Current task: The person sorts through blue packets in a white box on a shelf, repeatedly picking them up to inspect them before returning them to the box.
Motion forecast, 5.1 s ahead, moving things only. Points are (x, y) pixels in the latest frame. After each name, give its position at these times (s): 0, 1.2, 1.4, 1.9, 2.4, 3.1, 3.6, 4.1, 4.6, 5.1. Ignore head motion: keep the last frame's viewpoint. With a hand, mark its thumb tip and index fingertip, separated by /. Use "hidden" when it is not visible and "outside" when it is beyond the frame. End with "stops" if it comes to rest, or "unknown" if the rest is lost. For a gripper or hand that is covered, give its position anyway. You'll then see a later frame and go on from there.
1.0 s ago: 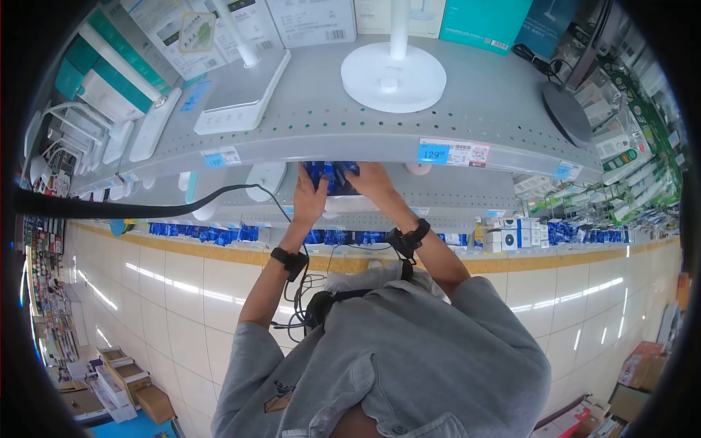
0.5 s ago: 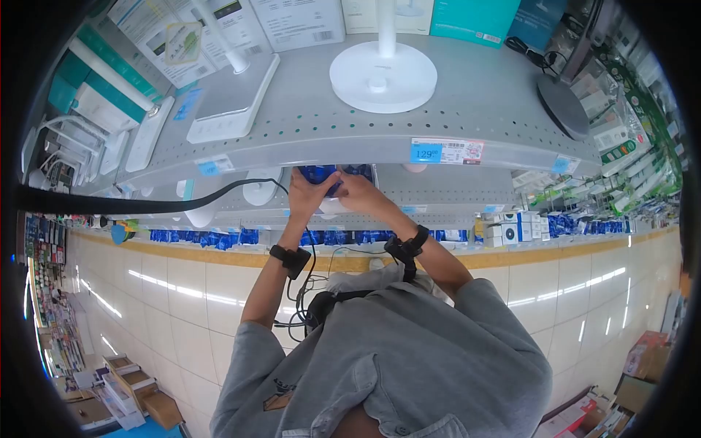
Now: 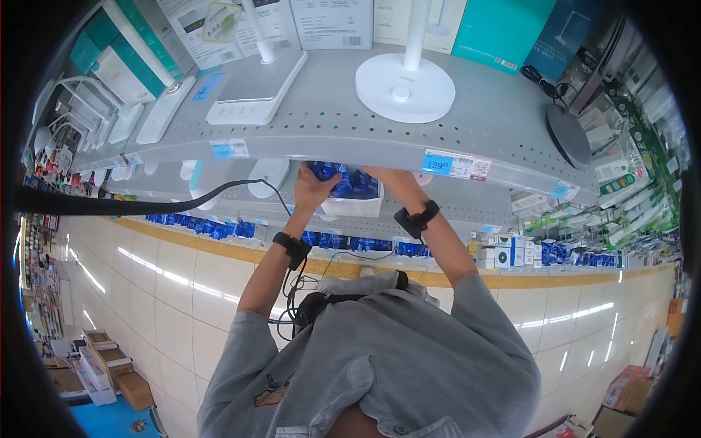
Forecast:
white box of blue packets: (346, 192) (330, 236) (320, 225) (316, 189) (311, 189) (305, 187) stops
blue foil packet: hidden (339, 165) (339, 165) (344, 167) (348, 169) (358, 175) (372, 184) (343, 192) (334, 202) (331, 212)
blue foil packet: (324, 172) (300, 221) (286, 208) (284, 165) (283, 170) hidden hidden hidden hidden hidden
left hand: (339, 177)/(308, 161) (313, 234)/(282, 206) (299, 221)/(269, 197) (296, 175)/(264, 158) (296, 176)/(263, 158) (280, 192)/(265, 173) (338, 195)/(318, 165) (333, 207)/(327, 188) (309, 214)/(317, 193) (310, 193)/(324, 190)
right hand: (362, 152)/(362, 142) (339, 218)/(344, 213) (321, 204)/(327, 197) (317, 166)/(316, 147) (347, 175)/(346, 150) (363, 188)/(361, 159) (382, 185)/(373, 173) (350, 206)/(342, 187) (349, 212)/(329, 183) (354, 214)/(326, 205)

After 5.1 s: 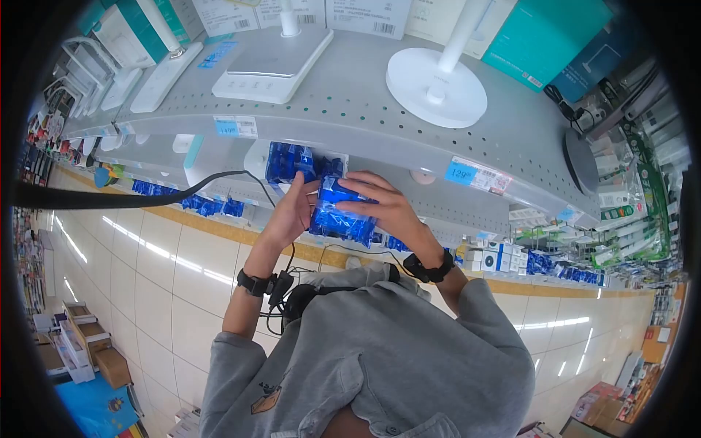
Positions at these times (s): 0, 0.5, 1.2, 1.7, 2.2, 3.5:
blue foil packet: (344, 209) (340, 198) (312, 156) (316, 157) hidden hidden
left hand: (320, 185)/(334, 183) (333, 197)/(332, 188) (325, 151)/(311, 137) (328, 153)/(316, 136) (332, 166)/(316, 144) (299, 154)/(271, 150)
right hand: (364, 211)/(339, 200) (359, 193)/(356, 172) (391, 190)/(385, 180) (387, 190)/(382, 181) (368, 194)/(364, 183) (315, 166)/(319, 149)

